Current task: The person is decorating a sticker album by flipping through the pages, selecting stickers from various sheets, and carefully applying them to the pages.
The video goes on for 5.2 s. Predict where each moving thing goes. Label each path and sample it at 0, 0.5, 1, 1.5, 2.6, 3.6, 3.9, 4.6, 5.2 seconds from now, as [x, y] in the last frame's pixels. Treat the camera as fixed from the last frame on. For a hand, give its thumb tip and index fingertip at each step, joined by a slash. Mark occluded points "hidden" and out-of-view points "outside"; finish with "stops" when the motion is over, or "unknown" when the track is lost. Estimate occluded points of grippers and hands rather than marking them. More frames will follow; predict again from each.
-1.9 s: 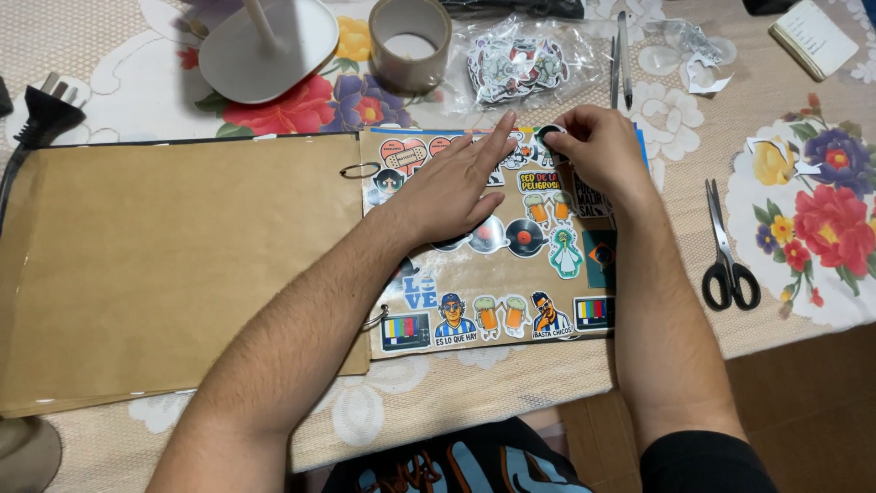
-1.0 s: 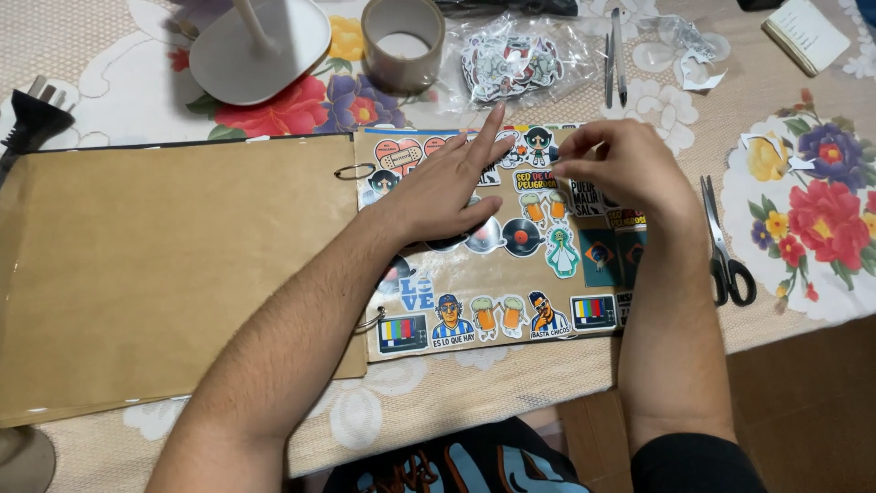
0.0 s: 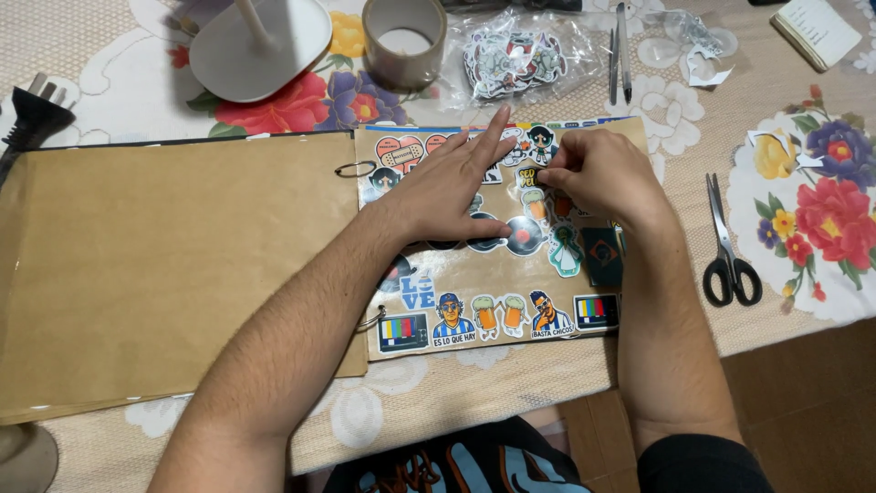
yellow and red text sticker: [531, 177] [531, 180] [530, 182] [587, 137] [573, 138] [581, 137] stops
NADA PUEDE MALIR SAL sticker: [588, 195] [588, 195] [588, 195] [588, 195] [588, 195] [588, 195] [589, 187] [599, 184] [613, 147]
left hand: [511, 236]/[507, 110] [548, 224]/[548, 108] [546, 228]/[531, 108] [544, 224]/[533, 106] [539, 223]/[530, 106] [567, 210]/[575, 84] [567, 189]/[589, 67] [559, 234]/[575, 102] [556, 233]/[572, 102]
right hand: [545, 180]/[551, 179] [535, 178]/[539, 174] [543, 187]/[546, 183] [590, 123]/[591, 125] [565, 147]/[587, 123] [608, 209]/[622, 181] [583, 203]/[590, 166] [603, 181]/[602, 176] [612, 142]/[612, 135]

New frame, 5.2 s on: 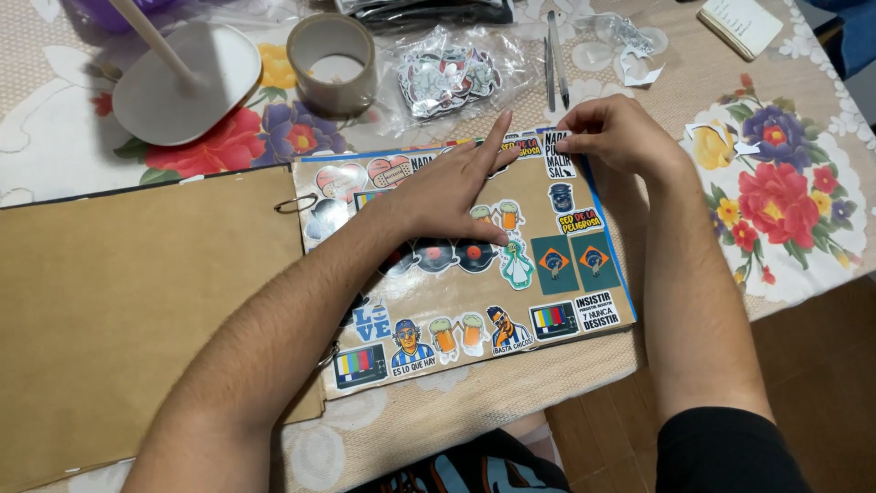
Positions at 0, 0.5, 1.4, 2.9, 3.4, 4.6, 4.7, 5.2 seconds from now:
beer mugs sticker: [497, 216] [497, 216] [488, 219] [500, 219] [477, 194] [456, 208] stops
left hand: [510, 244]/[508, 116] [509, 244]/[508, 116] [437, 274]/[413, 155] [434, 258]/[415, 155] [434, 259]/[415, 157] [422, 238]/[413, 153] stops
right hand: [556, 148]/[556, 142] [562, 161]/[566, 135] [490, 232]/[492, 210] [512, 217]/[518, 212] [490, 197]/[489, 182] [471, 210]/[468, 193] [470, 216]/[466, 199] [466, 216]/[462, 200]

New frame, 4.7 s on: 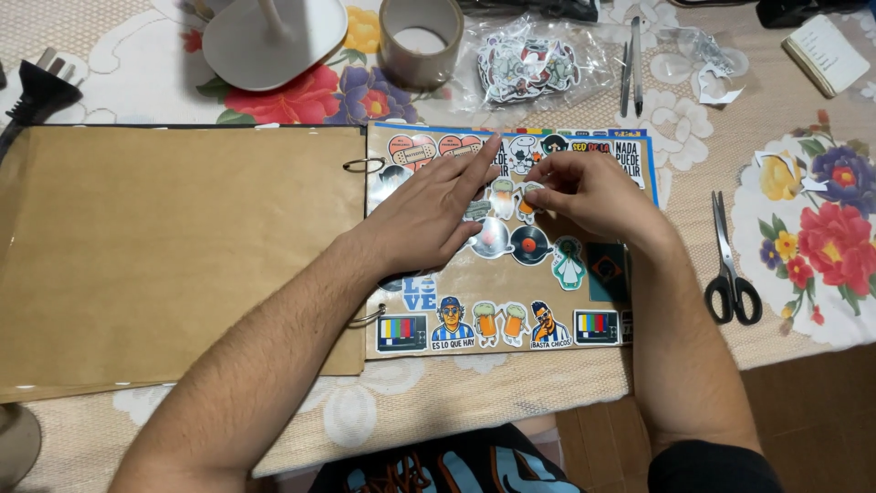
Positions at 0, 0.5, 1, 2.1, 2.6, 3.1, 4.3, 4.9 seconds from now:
left hand: [478, 223]/[491, 138] [479, 223]/[492, 138] [478, 225]/[491, 138] [488, 232]/[515, 155] [443, 154]/[447, 81] [425, 256]/[466, 165] [485, 288]/[528, 182] [639, 283]/[660, 160]
right hand: [529, 208]/[526, 192] [525, 208]/[522, 192] [526, 211]/[523, 194] [510, 204]/[535, 185] [630, 207]/[643, 199] [640, 222]/[639, 203] [642, 261]/[642, 228] [635, 237]/[655, 239]

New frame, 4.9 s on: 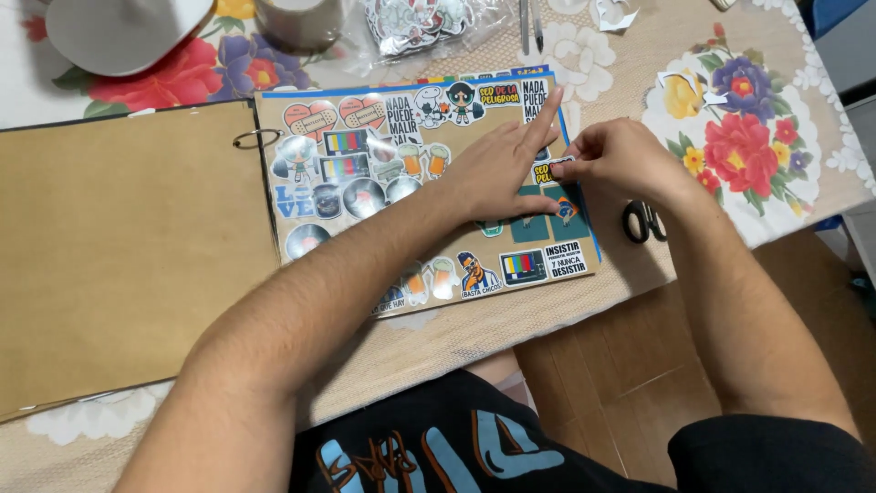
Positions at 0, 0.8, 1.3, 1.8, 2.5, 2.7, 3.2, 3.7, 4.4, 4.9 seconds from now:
yellow and red text sticker: [550, 171] [445, 125] [429, 129] [434, 131] [441, 129] stops
small dark blue sticker: [542, 155] hidden hidden hidden [536, 146] [538, 148] [539, 147] [481, 133] stops
green and white figure sticker: [491, 227] [491, 227] [491, 227] [491, 227] [491, 227] [491, 227] [491, 227] [491, 227] [491, 227] [485, 209]
left hand: [563, 217]/[560, 89] [402, 162]/[372, 34] [410, 160]/[413, 82] [421, 173]/[430, 97] [419, 185]/[399, 77] [476, 179]/[471, 56] [533, 192]/[541, 67] [409, 141]/[398, 15] [415, 154]/[409, 34] [471, 167]/[489, 81]
right hand: [555, 172]/[574, 172] [460, 121]/[467, 120] [453, 138]/[456, 128] [462, 140]/[481, 114] [536, 162]/[546, 135] [537, 163]/[551, 137] [547, 142]/[546, 139] [481, 124]/[489, 128] [488, 125]/[506, 105] [486, 221]/[495, 185]

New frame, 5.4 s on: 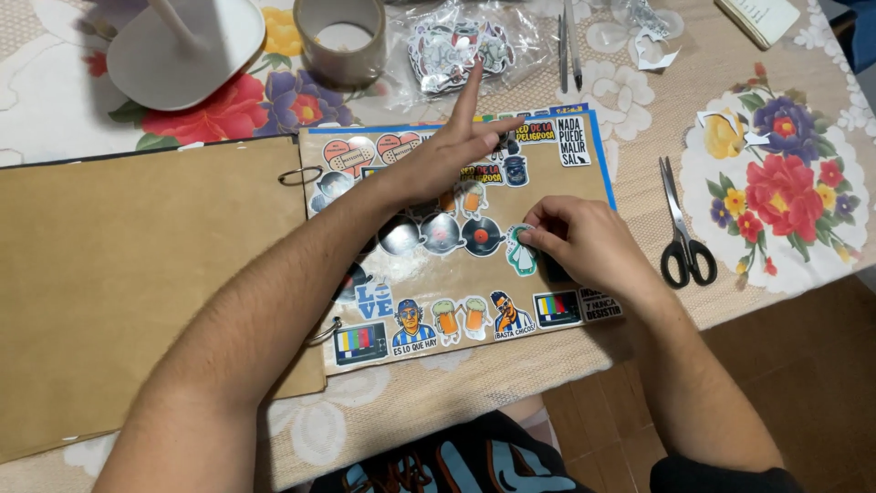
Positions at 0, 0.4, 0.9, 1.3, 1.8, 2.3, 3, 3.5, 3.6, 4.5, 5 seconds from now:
green and white figure sticker: [521, 251] [522, 254] [550, 173] [539, 167] stops
left hand: [498, 135]/[477, 65] [499, 158]/[487, 72] [498, 161]/[487, 69] [495, 160]/[489, 68] [493, 162]/[490, 73] [492, 161]/[487, 70] [351, 184]/[341, 87] [385, 354]/[340, 221] [382, 352]/[332, 223] [360, 339]/[283, 204] [364, 347]/[290, 213]
right hand: [522, 233]/[534, 237] [528, 239]/[536, 241] [557, 158]/[565, 164] [538, 149]/[553, 158] [535, 153]/[563, 135] [612, 104]/[630, 105] [473, 326]/[477, 295] [375, 311]/[391, 276] [375, 311]/[393, 283] [397, 297]/[398, 271] [348, 288]/[365, 259]

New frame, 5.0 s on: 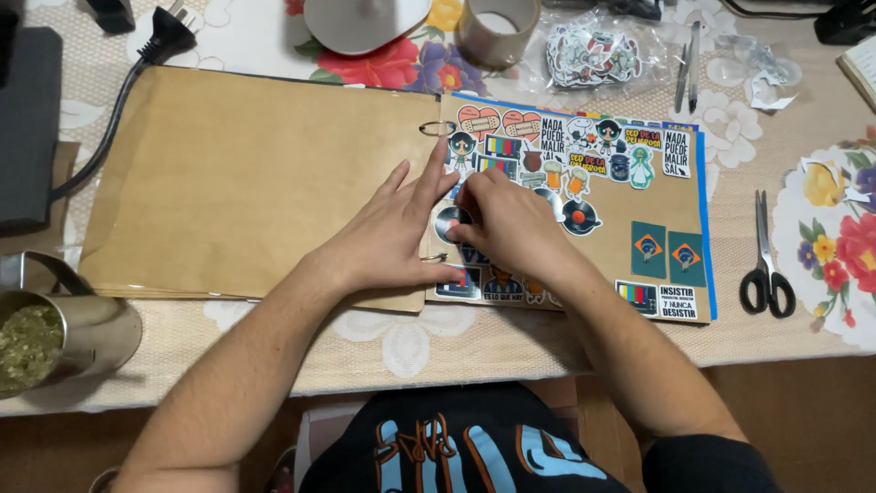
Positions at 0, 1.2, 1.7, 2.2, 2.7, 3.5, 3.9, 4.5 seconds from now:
vinyl record sticker: [453, 223] [610, 187] [602, 187] stops
right hand: [451, 233]/[473, 211] [606, 183]/[615, 184] [596, 186]/[625, 170] [569, 228]/[588, 202] [583, 209]/[596, 217] [581, 196]/[597, 210] [571, 198]/[597, 188] [472, 253]/[488, 239]

